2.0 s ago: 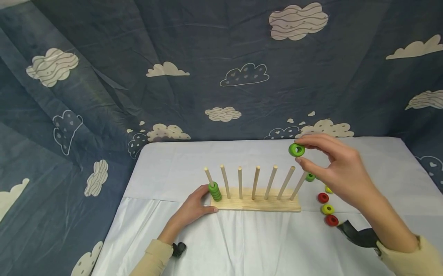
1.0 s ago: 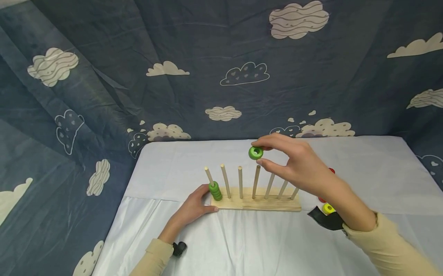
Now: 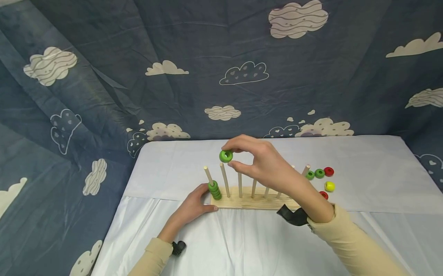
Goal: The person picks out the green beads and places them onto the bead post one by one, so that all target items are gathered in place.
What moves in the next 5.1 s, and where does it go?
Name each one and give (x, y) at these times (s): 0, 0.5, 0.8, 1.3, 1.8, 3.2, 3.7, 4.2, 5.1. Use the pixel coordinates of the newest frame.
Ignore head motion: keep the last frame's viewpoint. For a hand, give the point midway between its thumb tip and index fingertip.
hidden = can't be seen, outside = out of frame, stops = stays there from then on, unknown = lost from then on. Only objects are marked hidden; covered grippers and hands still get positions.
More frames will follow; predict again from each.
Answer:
green wooden bead: (226, 156) (213, 159) (209, 162) (206, 166) (206, 169) (212, 183) stops
right hand: (232, 159) (220, 163) (216, 164) (213, 169) (213, 172) (234, 199) (259, 214) (287, 214) (317, 187)

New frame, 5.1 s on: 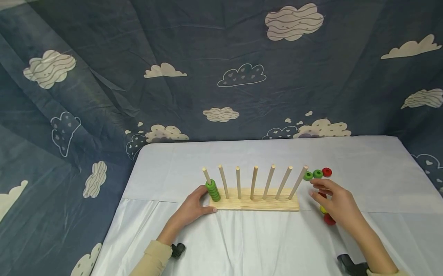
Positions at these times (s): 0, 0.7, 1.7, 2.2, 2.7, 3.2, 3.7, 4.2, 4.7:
green wooden bead: (308, 176) (308, 176) (308, 178) (314, 179) (319, 179) (321, 170) (320, 158) (308, 151) (287, 150)
right hand: (315, 187) (314, 175) (312, 177) (319, 177) (323, 178) (325, 170) (323, 159) (313, 153) (293, 154)

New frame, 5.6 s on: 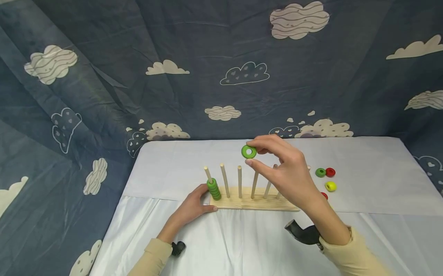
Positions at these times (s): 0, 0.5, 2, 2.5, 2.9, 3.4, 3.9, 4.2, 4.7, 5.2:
green wooden bead: (249, 152) (229, 152) (205, 167) (210, 180) stops
right hand: (254, 155) (235, 155) (212, 169) (214, 168) (214, 167) (223, 190) (246, 201) (262, 203) (296, 199) (319, 186)

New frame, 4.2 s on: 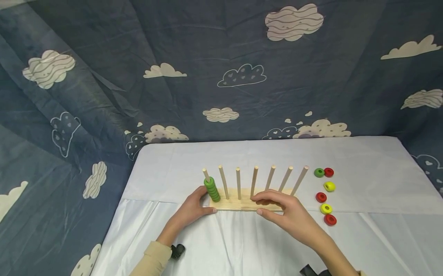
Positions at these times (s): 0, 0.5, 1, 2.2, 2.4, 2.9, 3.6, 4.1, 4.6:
green wooden bead: (319, 172) (319, 172) (319, 172) (319, 172) (319, 172) (321, 171) (323, 167) (324, 163) (321, 155)
right hand: (260, 204) (294, 199) (317, 186) (322, 172) (322, 173) (323, 171) (326, 168) (325, 164) (323, 155)

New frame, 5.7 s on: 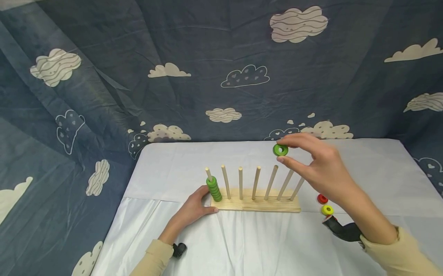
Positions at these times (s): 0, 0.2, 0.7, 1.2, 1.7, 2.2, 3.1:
green wooden bead: (280, 150) (270, 150) (246, 153) (224, 159) (210, 162) (207, 168) (210, 178)
right hand: (285, 154) (275, 155) (251, 157) (230, 162) (217, 165) (213, 171) (217, 168)

